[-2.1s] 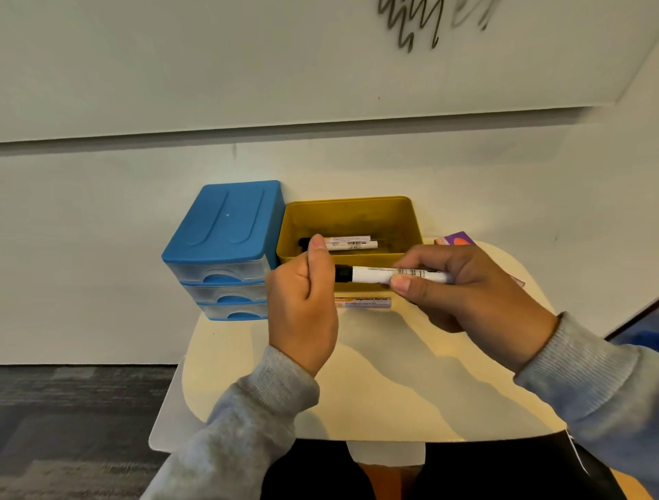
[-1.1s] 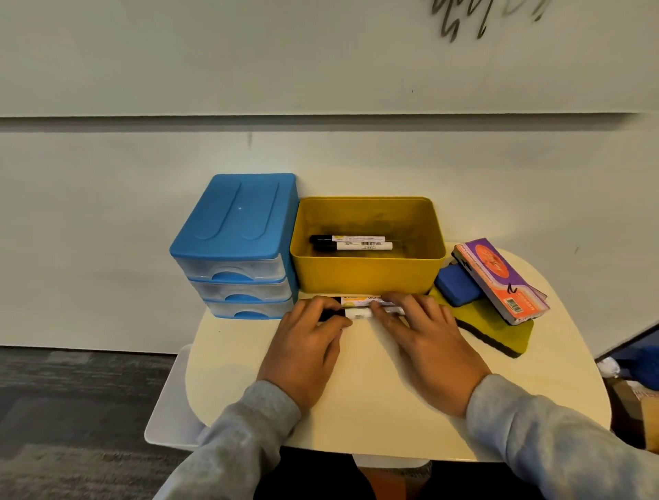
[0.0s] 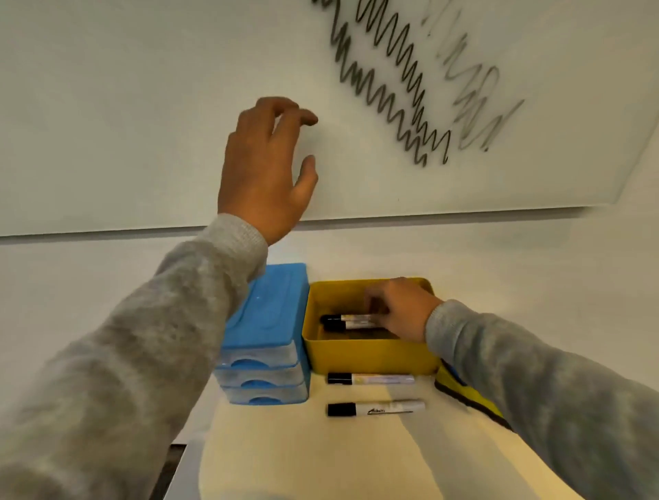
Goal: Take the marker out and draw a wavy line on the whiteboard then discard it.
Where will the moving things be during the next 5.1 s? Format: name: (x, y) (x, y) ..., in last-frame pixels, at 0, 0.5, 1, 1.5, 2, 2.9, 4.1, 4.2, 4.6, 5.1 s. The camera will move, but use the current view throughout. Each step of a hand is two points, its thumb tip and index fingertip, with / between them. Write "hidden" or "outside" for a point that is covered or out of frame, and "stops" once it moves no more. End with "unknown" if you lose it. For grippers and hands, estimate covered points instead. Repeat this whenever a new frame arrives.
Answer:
white marker with black cap: (376, 408) (376, 408) (376, 408) (367, 471) (351, 406) (373, 411) (373, 411) (373, 411) hidden hidden
white marker with black cap: (355, 325) (356, 327) (367, 301) (355, 430) (352, 379) (369, 359) (455, 144) (462, 123) (470, 57) (528, 8)
left hand: (308, 158)/(308, 126) (325, 163)/(311, 95) (322, 167)/(312, 95) (327, 172)/(313, 98) (323, 176)/(314, 100) (322, 179)/(313, 103) (422, 186)/(387, 209) (430, 167)/(393, 203) (425, 93)/(406, 176) (373, 88)/(331, 149)
right hand: (371, 315)/(364, 310) (378, 320)/(374, 317) (389, 309)/(395, 307) (374, 447)/(376, 453) (365, 392)/(369, 397) (376, 385)/(355, 390) (447, 119)/(422, 156) (451, 96)/(427, 139) (460, 25)/(446, 75) outside/(511, 15)

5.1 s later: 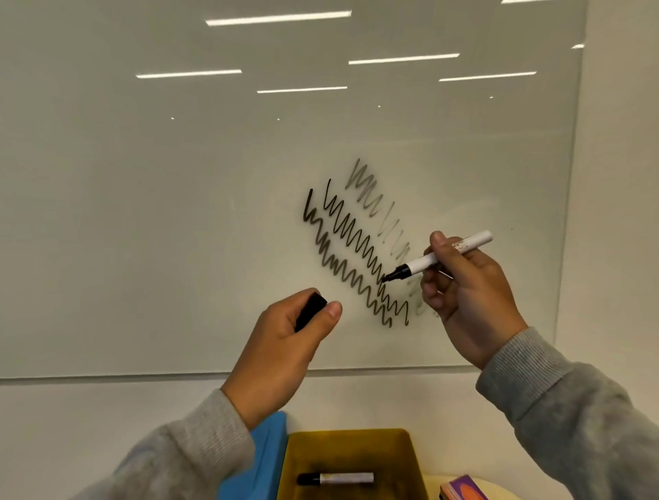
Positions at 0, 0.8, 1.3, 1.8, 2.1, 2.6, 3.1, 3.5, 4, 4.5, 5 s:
white marker with black cap: (437, 257) (335, 214) (326, 226) (338, 243) (339, 255) (349, 283) (360, 296) (365, 308) (375, 318) (391, 319) (406, 334)
left hand: (342, 300)/(312, 335) (283, 255)/(267, 212) (281, 259)/(265, 217) (280, 261)/(264, 219) (280, 262)/(264, 219) (279, 262)/(263, 221) (280, 264)/(263, 222) (278, 265)/(262, 222) (277, 266)/(261, 224) (276, 268)/(261, 225) (262, 310)/(259, 272)
right hand: (432, 236)/(430, 253) (310, 215)/(309, 207) (304, 224)/(304, 214) (315, 242)/(314, 230) (317, 256)/(314, 245) (327, 281)/(323, 272) (338, 293)/(336, 284) (344, 306)/(341, 296) (354, 316)/(349, 307) (370, 317)/(367, 310) (380, 341)/(382, 332)

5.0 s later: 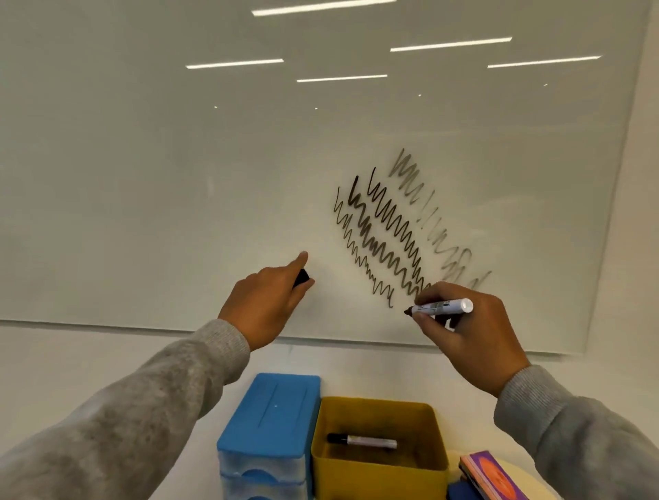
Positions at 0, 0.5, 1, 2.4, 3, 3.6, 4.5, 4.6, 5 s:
white marker with black cap: (439, 308) (433, 397) (436, 410) (377, 447) (373, 471) outside outside outside outside
left hand: (309, 279)/(307, 247) (309, 417)/(337, 431) (351, 449)/(362, 407) (316, 409)/(338, 433) (317, 417)/(317, 481) (340, 486)/outside outside outside outside
right hand: (414, 313)/(416, 305) (409, 406)/(451, 348) (423, 407)/(453, 371) (392, 449)/(386, 439) (388, 472)/(382, 469) outside outside outside (371, 432)/(364, 425)

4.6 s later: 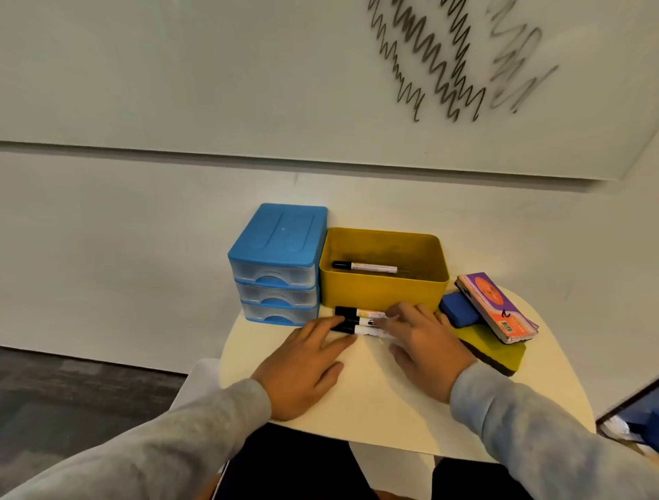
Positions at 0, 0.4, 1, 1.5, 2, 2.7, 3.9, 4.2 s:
white marker with black cap: (371, 331) (372, 331) (371, 329) (373, 332) (376, 352) (381, 334) stops
pale lilac marker with black cap: (366, 267) (366, 267) (362, 272) (379, 239) (389, 273) (385, 305) (391, 270) (404, 274)
left hand: (344, 361)/(356, 329) (342, 359)/(352, 328) (344, 358)/(356, 327) (345, 359)/(357, 328) (350, 366)/(356, 349) (356, 355)/(369, 318) (360, 273)/(358, 271) (377, 287)/(378, 274)
right hand: (387, 343)/(371, 318) (377, 253)/(370, 249) (383, 269)/(385, 272) (396, 245)/(404, 242) (409, 289)/(412, 290) (407, 317)/(408, 319) (426, 273)/(421, 279) (429, 249)/(425, 262)

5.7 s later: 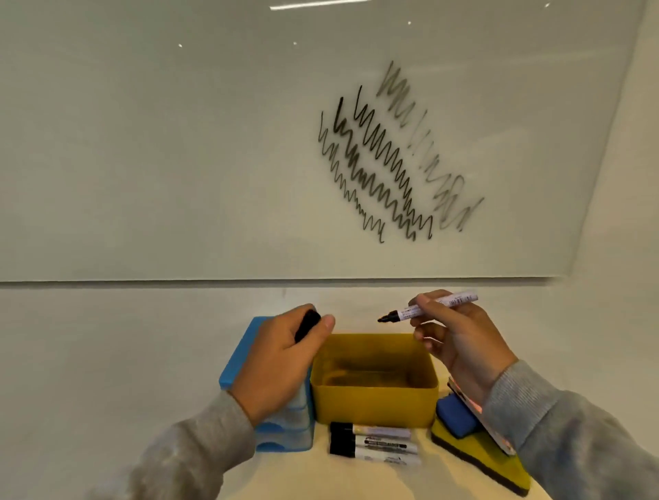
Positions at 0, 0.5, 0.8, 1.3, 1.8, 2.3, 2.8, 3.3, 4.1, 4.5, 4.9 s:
pale lilac marker with black cap: (428, 307) (401, 176) (439, 78) (455, 47) (485, 54) (491, 76) (487, 105) (495, 129) (530, 144) (526, 162) (459, 151)
left hand: (332, 319)/(311, 349) (308, 147)/(313, 139) (343, 75)/(340, 42) (372, 59)/(358, 2) (373, 66)/(358, 9) (374, 68)/(358, 10) (375, 70)/(359, 11) (375, 71)/(359, 12) (371, 76)/(357, 18) (368, 78)/(361, 29) (342, 119)/(344, 94)
right hand: (417, 299)/(409, 306) (390, 167)/(383, 174) (410, 82)/(414, 78) (426, 50)/(428, 38) (452, 58)/(455, 43) (462, 79)/(462, 64) (461, 106)/(459, 92) (469, 129)/(465, 116) (497, 148)/(502, 131) (493, 166)/(495, 159) (425, 171)/(465, 123)

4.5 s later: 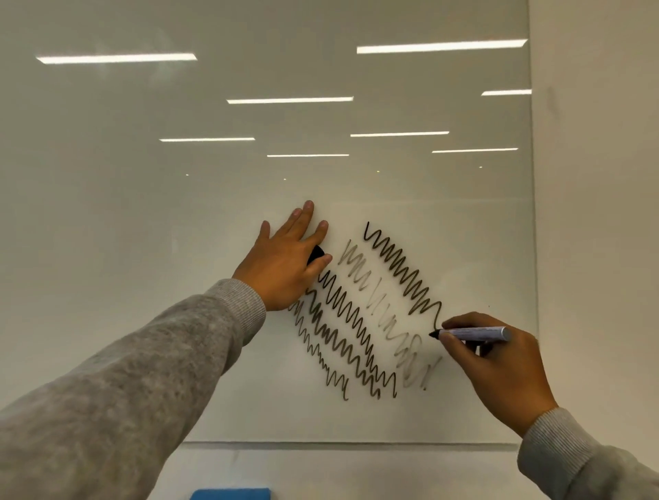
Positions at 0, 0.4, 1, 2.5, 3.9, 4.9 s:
pale lilac marker with black cap: (470, 334) (406, 329) (284, 434) (299, 477) outside outside
left hand: (329, 254)/(324, 216) (301, 297)/(306, 271) (159, 454)/(196, 437) outside/(224, 493) outside outside
right hand: (442, 335)/(443, 327) (378, 345)/(409, 306) (258, 452)/(297, 394) (305, 461)/(327, 439) outside outside

